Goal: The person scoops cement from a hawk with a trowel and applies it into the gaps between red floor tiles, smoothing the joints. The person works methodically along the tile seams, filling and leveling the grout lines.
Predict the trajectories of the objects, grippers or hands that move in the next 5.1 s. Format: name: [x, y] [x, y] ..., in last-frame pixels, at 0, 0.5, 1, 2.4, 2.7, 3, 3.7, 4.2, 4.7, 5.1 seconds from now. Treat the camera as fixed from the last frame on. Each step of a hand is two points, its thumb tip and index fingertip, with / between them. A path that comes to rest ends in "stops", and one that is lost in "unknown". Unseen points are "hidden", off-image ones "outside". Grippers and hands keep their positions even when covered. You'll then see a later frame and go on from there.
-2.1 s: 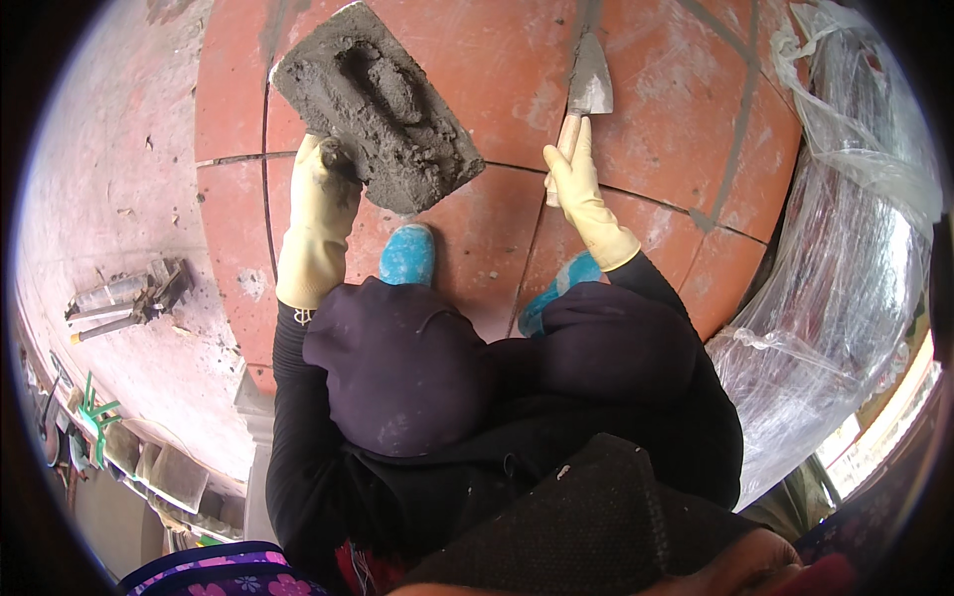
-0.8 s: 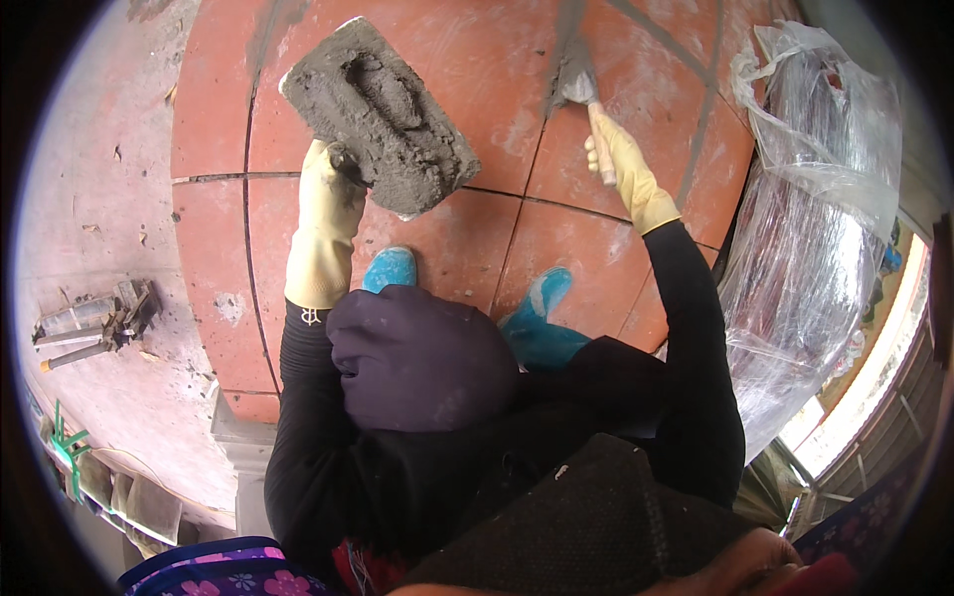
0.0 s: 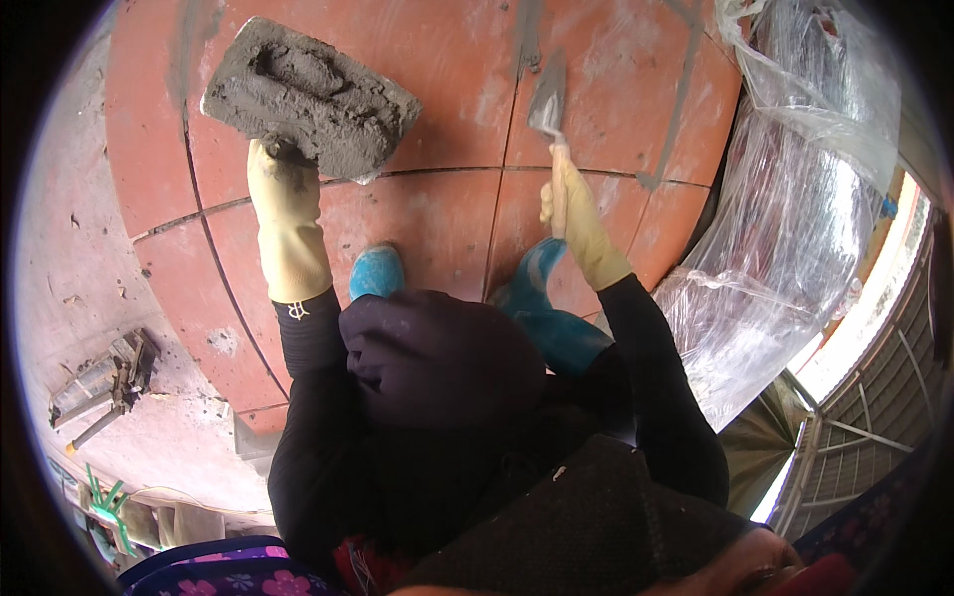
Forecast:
rectangular hawk loaded with cement: [310, 98] [324, 103] [326, 106] [309, 116] [311, 117] [320, 119] [317, 117] [322, 112] [368, 126] [303, 174]
pointed trowel with wooden handle: [549, 110] [536, 82] [525, 120] [569, 66] outside [557, 39] [540, 114] [616, 131] [605, 33] outside
left hand: [303, 149]/[307, 126] [313, 156]/[317, 131] [308, 157]/[314, 127] [306, 169]/[311, 151] [301, 172]/[301, 149] [307, 167]/[315, 147] [307, 168]/[313, 152] [316, 151]/[316, 138] [346, 152]/[349, 129] [277, 207]/[284, 178]
right hand: [568, 156]/[546, 152] [561, 129]/[543, 131] [544, 162]/[531, 167] [595, 100]/[579, 122] [581, 19]/[575, 43] [581, 66]/[577, 87] [563, 148]/[555, 166] [630, 191]/[623, 184] [611, 80]/[610, 71] [597, 20]/[585, 16]

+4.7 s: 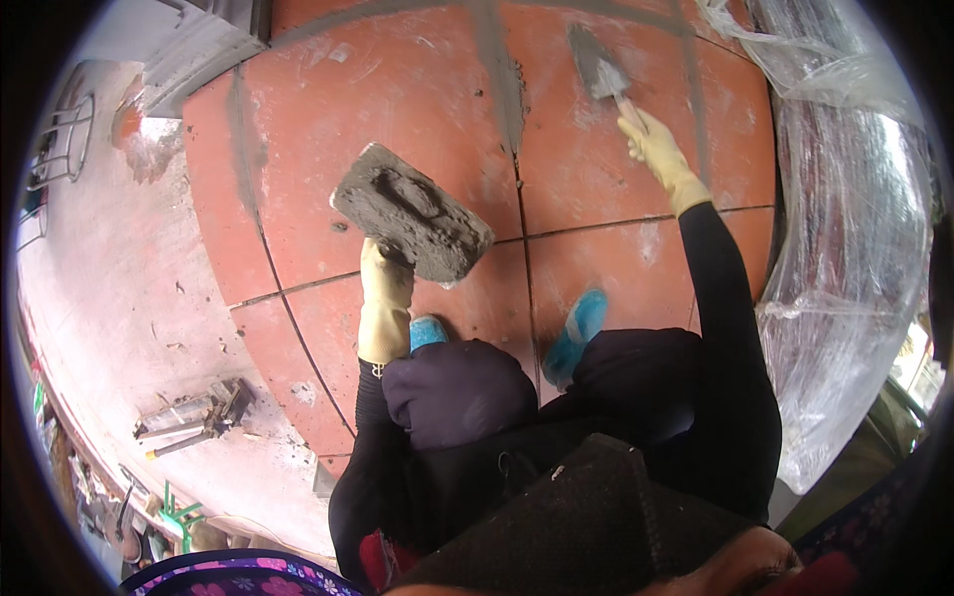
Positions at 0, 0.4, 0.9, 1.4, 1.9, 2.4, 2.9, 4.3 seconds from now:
rectangular hawk loaded with cement: [411, 213] [364, 257] [323, 309] [299, 297] [287, 296] [295, 303] [314, 310] [317, 261]
pointed trowel with wooden handle: [601, 74] [556, 35] [495, 12] [492, 43] [505, 65] [543, 190] [504, 27] [558, 264]
left hand: [396, 237]/[396, 218] [344, 283]/[349, 261] [354, 326]/[325, 308] [284, 322]/[281, 292] [282, 318]/[282, 297] [282, 329]/[285, 306] [329, 334]/[311, 318] [299, 275]/[303, 253]
right hand: [620, 119]/[622, 110] [583, 66]/[579, 65] [516, 37]/[510, 29] [498, 70]/[490, 54] [524, 85]/[522, 74] [562, 221]/[562, 196] [520, 31]/[523, 22] [556, 326]/[577, 294]

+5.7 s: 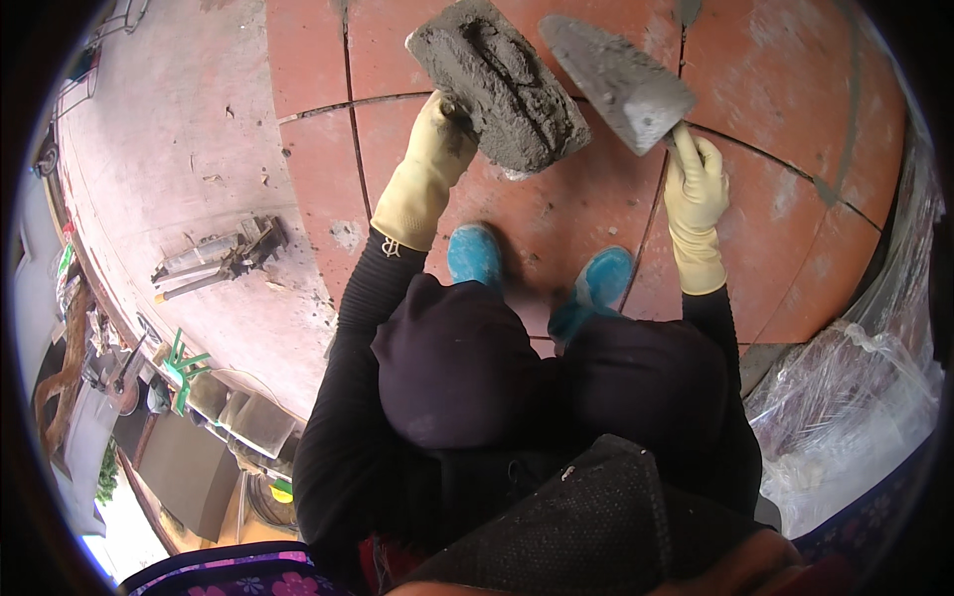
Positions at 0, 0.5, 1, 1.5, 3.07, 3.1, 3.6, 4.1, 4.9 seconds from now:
rectangular hawk loaded with cement: [496, 85] [493, 85] [513, 97] [529, 99] [511, 97] [511, 97] [509, 90] [511, 92] [502, 87]
pointed trowel with wooden handle: [632, 94] [587, 97] [593, 127] [616, 136] [700, 92] [696, 92] [689, 95] [690, 93] [698, 71]
left hand: [477, 115]/[490, 90] [487, 115]/[485, 93] [490, 115]/[498, 92] [502, 108]/[515, 93] [482, 133]/[482, 116] [482, 133]/[481, 115] [480, 115]/[481, 93] [485, 126]/[485, 108] [465, 106]/[470, 101]
right hand: [674, 151]/[672, 119] [643, 146]/[632, 120] [610, 183]/[611, 160] [597, 196]/[602, 180] [709, 159]/[730, 133] [708, 160]/[729, 134] [686, 163]/[714, 139] [691, 164]/[720, 142] [714, 137]/[727, 109]

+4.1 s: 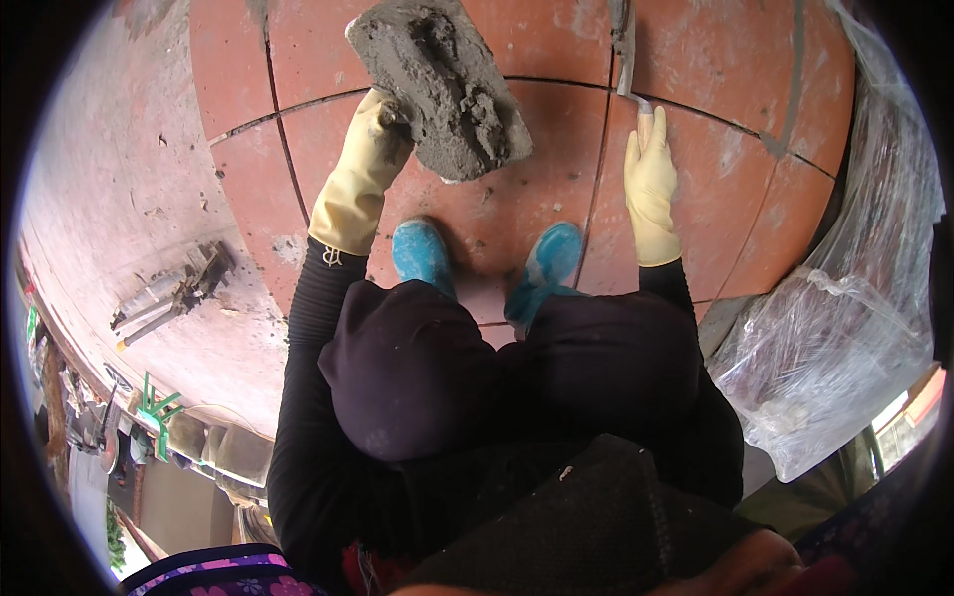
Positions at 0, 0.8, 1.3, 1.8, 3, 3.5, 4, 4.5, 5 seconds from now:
rectangular hawk loaded with cement: [438, 83] [428, 80] [424, 77] [419, 68] [411, 64] [396, 73] [404, 76] stops
pointed trowel with wooden handle: [626, 64] [633, 41] [642, 50] [638, 26] [626, 115] [634, 91] [624, 92] [628, 115] [643, 84]
left hand: [415, 122]/[413, 103] [392, 104]/[396, 99] [385, 99]/[395, 86] [391, 104]/[389, 66] [370, 87]/[376, 61] [362, 109]/[366, 89] [373, 107]/[377, 93] [374, 109]/[374, 90] [367, 98]/[374, 74]
right hand: [632, 134]/[661, 110] [654, 105]/[666, 77] [651, 113]/[673, 84] [665, 97]/[676, 57] [628, 194]/[646, 153] [649, 160]/[654, 138] [630, 163]/[657, 131] [634, 193]/[655, 160] [660, 150]/[659, 130]

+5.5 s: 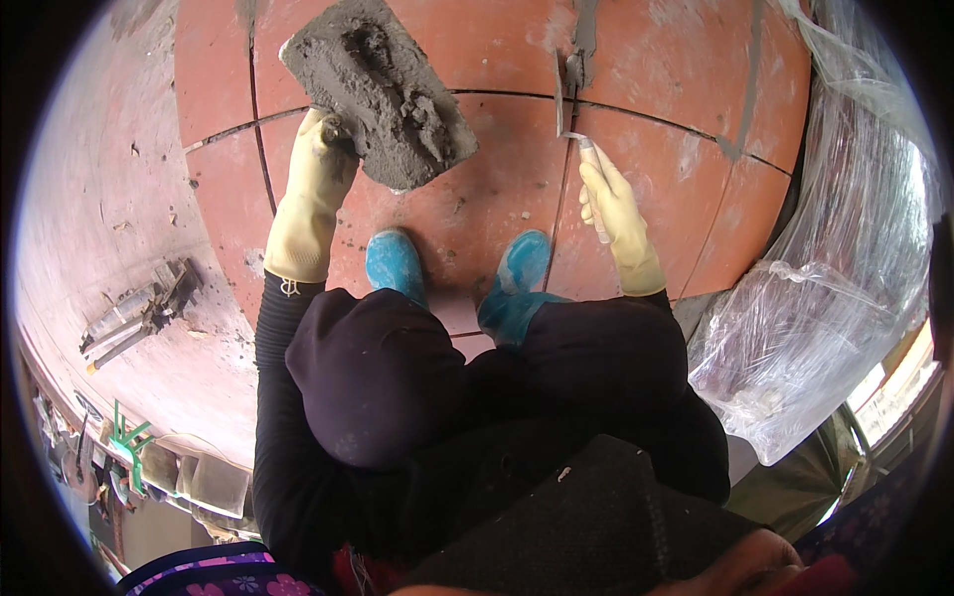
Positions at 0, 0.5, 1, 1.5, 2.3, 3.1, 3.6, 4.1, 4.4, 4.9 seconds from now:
pointed trowel with wooden handle: [560, 104] [583, 91] [613, 70] [639, 30] hidden [632, 72] [614, 103] [598, 135] [617, 119] [607, 118]
left hand: [350, 130]/[359, 111] [342, 124]/[348, 111] [347, 123]/[354, 114] [353, 136]/[358, 119] [340, 144]/[349, 132] [336, 131]/[334, 133] [350, 131]/[352, 105] [354, 139]/[360, 116] [347, 144]/[359, 124] [339, 130]/[338, 103]
right hand: [587, 168]/[584, 145] [610, 153]/[603, 137] [633, 134]/[622, 115] [659, 66]/[656, 61] [689, 28]/[683, 10] [664, 139]/[667, 107] [603, 191]/[612, 145] [561, 224]/[582, 178] [579, 200]/[599, 160] [599, 205]/[604, 165]

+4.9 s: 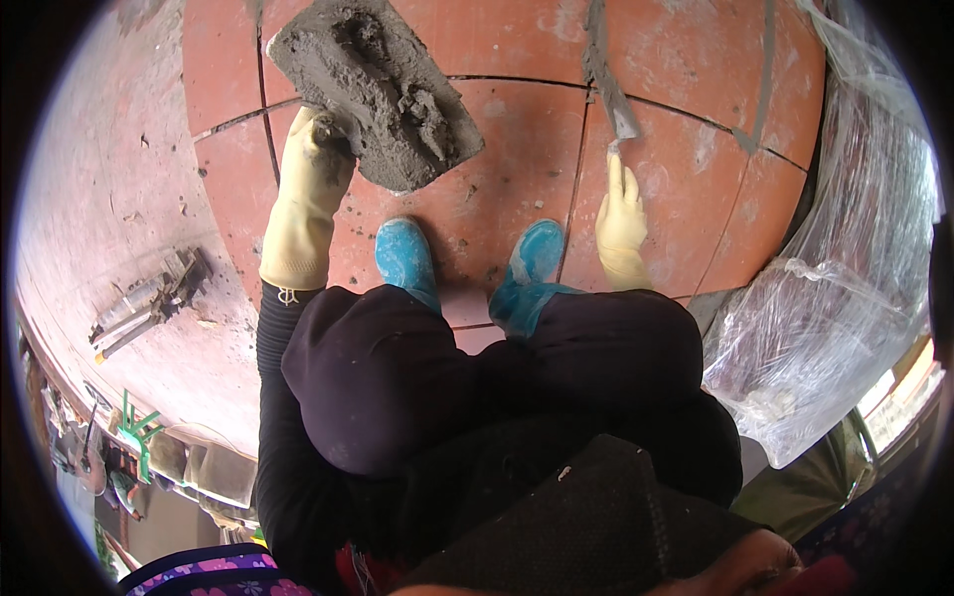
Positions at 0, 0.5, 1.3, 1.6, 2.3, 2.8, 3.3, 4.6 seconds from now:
pointed trowel with wooden handle: [619, 109] [605, 119] [612, 106] [612, 105] [601, 108] [619, 106] [617, 106] [645, 87]
left hand: [342, 121]/[340, 94] [348, 137]/[358, 124] [345, 129]/[352, 114] [350, 125]/[353, 112] [356, 133]/[352, 118] [353, 125]/[359, 108] [359, 128]/[355, 107] [355, 133]/[364, 120]
right hand: [611, 198]/[616, 157] [576, 201]/[595, 161] [581, 188]/[607, 157] [577, 184]/[608, 154] [566, 193]/[596, 162] [579, 187]/[604, 156] [576, 186]/[602, 156] [595, 169]/[631, 140]

